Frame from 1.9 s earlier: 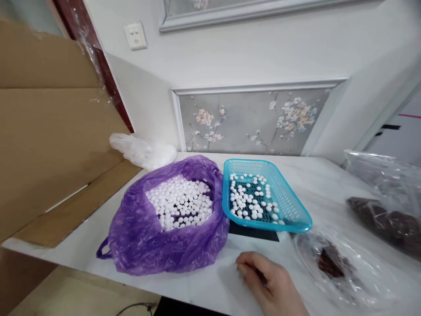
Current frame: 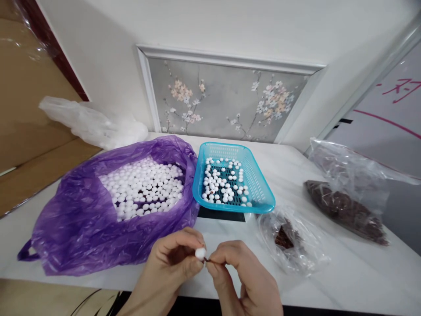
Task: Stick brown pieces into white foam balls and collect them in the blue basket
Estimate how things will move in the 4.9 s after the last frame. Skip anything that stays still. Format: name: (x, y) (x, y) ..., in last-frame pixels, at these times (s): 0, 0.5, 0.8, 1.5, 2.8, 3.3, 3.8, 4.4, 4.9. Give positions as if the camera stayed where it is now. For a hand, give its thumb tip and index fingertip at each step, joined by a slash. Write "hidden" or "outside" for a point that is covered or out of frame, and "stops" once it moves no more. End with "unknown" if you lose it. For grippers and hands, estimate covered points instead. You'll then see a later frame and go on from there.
white foam ball: (200, 254) (200, 263) (200, 270) (204, 273) hidden hidden hidden hidden hidden
white foam ball: hidden hidden hidden hidden hidden hidden (156, 204) (210, 230) (212, 239)
small brown stem piece: (207, 261) (205, 269) (205, 275) hidden hidden hidden hidden hidden hidden
small brown stem piece: hidden hidden hidden hidden hidden hidden hidden (236, 245) (215, 249)
left hand: (204, 260)/(201, 251) (202, 272)/(201, 263) (205, 276)/(208, 270) (207, 278)/(213, 273) (145, 189)/(154, 183) (153, 195)/(162, 189) (156, 196)/(163, 204) (209, 228)/(211, 223) (212, 236)/(213, 236)
right hand: (213, 260)/(210, 275) (212, 264)/(210, 279) (208, 265)/(212, 276) (211, 267)/(213, 258) unknown

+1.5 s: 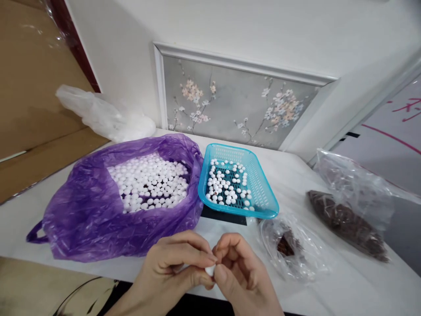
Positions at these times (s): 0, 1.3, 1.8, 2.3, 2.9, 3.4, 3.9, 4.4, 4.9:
white foam ball: hidden hidden hidden (168, 198) (216, 229) (218, 238) (218, 239) (215, 238) (214, 238)
small brown stem piece: hidden hidden hidden hidden (242, 246) (219, 248) (221, 250) (225, 246) (221, 249)
left hand: (213, 274)/(220, 270) (151, 183)/(160, 178) (160, 190)/(168, 185) (169, 190)/(175, 199) (216, 226)/(217, 222) (218, 235)/(219, 234) (218, 235)/(220, 237) (216, 233)/(219, 237) (214, 234)/(217, 237)

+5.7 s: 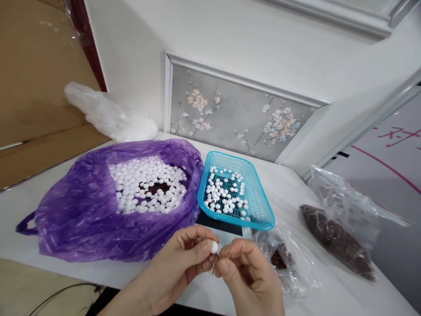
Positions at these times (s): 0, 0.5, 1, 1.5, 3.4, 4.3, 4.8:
white foam ball: (214, 248) (213, 251) (213, 257) (214, 255) hidden hidden hidden
white foam ball: hidden hidden hidden hidden (177, 197) (199, 223) (203, 233)
small brown stem piece: (216, 259) (214, 261) (219, 254) (219, 251) hidden hidden hidden
left hand: (215, 242)/(216, 245) (214, 250)/(213, 248) (217, 259)/(216, 258) (217, 257)/(217, 257) (177, 201)/(185, 191) (197, 229)/(201, 214) (202, 235)/(202, 224)
right hand: (220, 256)/(225, 262) (217, 257)/(221, 263) (215, 258)/(221, 263) (218, 254)/(220, 259) (276, 254)/(271, 266) (288, 254)/(280, 251) (285, 255)/(284, 251)

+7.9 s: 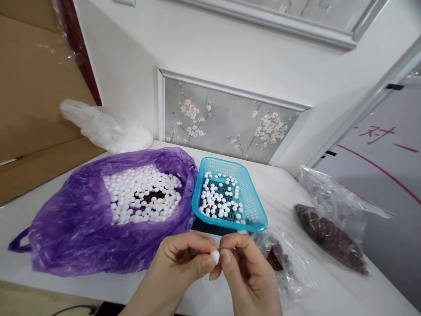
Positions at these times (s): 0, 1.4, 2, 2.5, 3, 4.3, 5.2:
white foam ball: (214, 257) (215, 207) hidden hidden hidden hidden hidden
white foam ball: hidden hidden hidden hidden (223, 256) (223, 260) (216, 264)
small brown stem piece: hidden hidden hidden hidden hidden (261, 263) (242, 283)
left hand: (219, 258)/(219, 260) (212, 204)/(218, 204) (156, 206)/(168, 204) (184, 212)/(183, 209) (231, 253)/(226, 251) (228, 259)/(223, 255) (218, 264)/(218, 255)
right hand: (224, 248)/(223, 255) (210, 250)/(201, 252) (211, 259)/(201, 257) (279, 253)/(269, 257) (273, 255)/(268, 267) (269, 267)/(261, 267) (250, 282)/(243, 279)

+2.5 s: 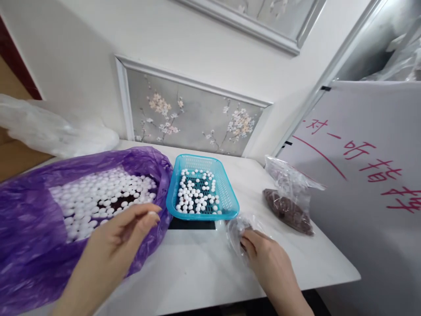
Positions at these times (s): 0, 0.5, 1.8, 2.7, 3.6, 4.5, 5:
white foam ball: hidden (195, 252) (196, 257) (189, 262) (186, 265) (186, 270) (186, 273)
small brown stem piece: hidden hidden (233, 250) (212, 274) (196, 270) (193, 275) (192, 272)
left hand: (155, 217)/(156, 214) (202, 248)/(199, 247) (200, 254)/(196, 252) (190, 262)/(191, 253) (190, 270)/(191, 257) (190, 276)/(189, 268) (191, 277)/(192, 273)
right hand: (251, 237)/(243, 243) (246, 240)/(242, 252) (240, 252)/(233, 253) (219, 270)/(213, 270) (203, 268)/(202, 268) (195, 273)/(199, 268) (193, 272)/(198, 267)

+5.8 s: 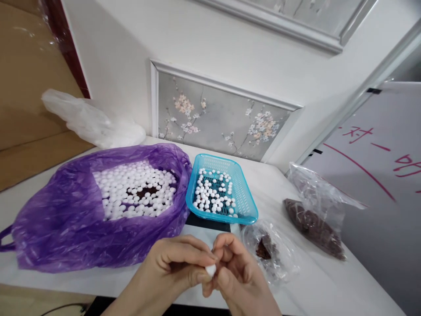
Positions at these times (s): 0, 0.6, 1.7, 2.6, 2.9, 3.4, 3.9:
white foam ball: (210, 269) (208, 258) hidden hidden hidden hidden hidden
white foam ball: hidden hidden hidden (206, 243) (208, 249) (207, 254) (207, 258)
left hand: (216, 273)/(220, 270) (213, 262)/(214, 257) (158, 203)/(167, 203) (207, 240)/(209, 238) (209, 249)/(209, 249) (210, 254)/(205, 251) (211, 261)/(209, 259)
right hand: (224, 275)/(218, 253) (229, 254)/(223, 251) (265, 244)/(259, 247) unknown

